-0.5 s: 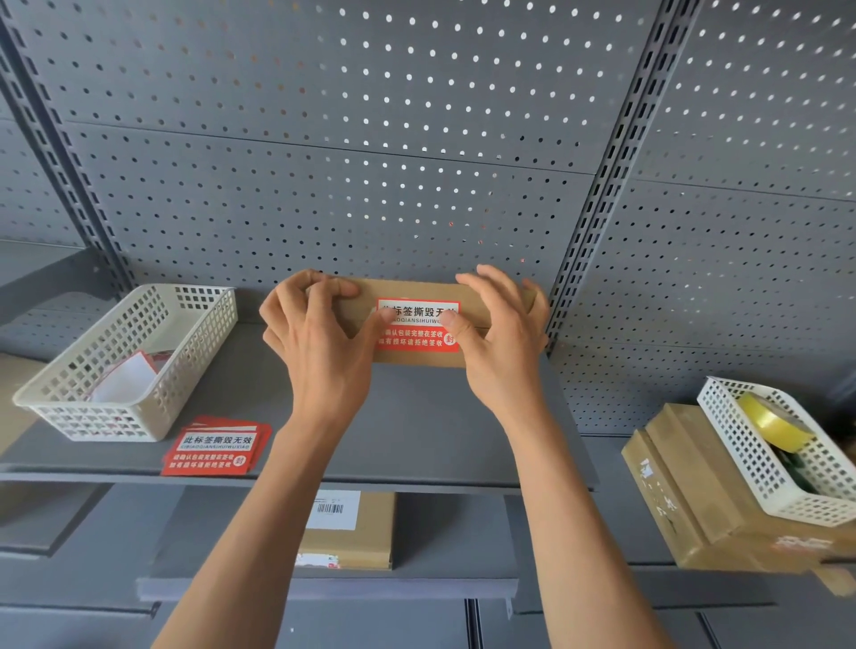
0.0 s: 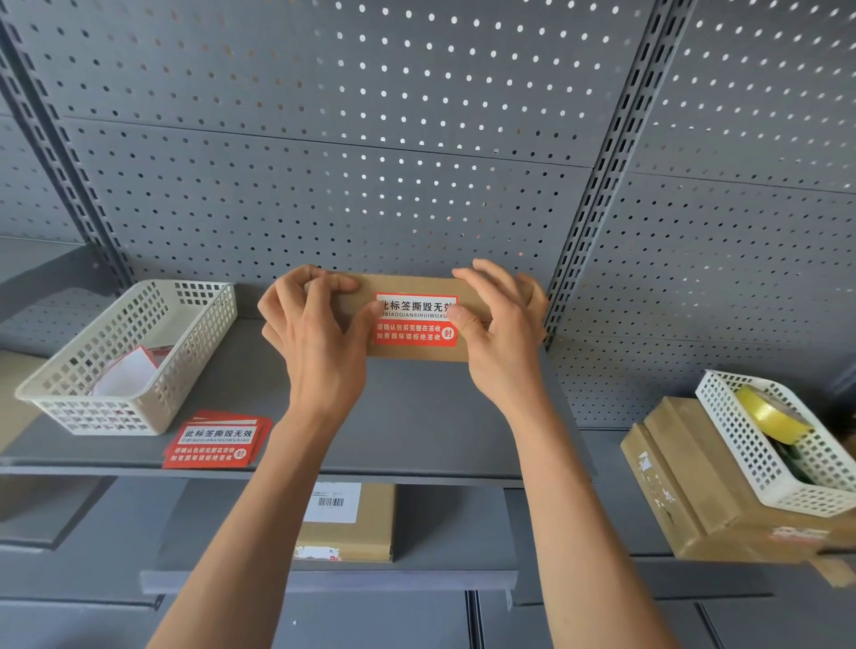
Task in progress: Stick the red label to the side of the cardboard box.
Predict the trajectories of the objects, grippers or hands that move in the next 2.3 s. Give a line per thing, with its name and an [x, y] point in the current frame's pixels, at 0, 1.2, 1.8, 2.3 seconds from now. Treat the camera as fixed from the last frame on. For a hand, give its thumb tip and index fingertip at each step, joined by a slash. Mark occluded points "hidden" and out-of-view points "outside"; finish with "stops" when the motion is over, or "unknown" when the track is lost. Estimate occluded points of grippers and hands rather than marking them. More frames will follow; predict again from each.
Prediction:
left hand: [378, 300]/[354, 292] [392, 325]/[358, 284] [411, 334]/[356, 285] [384, 340]/[356, 290]
right hand: [454, 303]/[457, 270] [452, 331]/[459, 267] [440, 337]/[456, 268] [464, 337]/[458, 273]

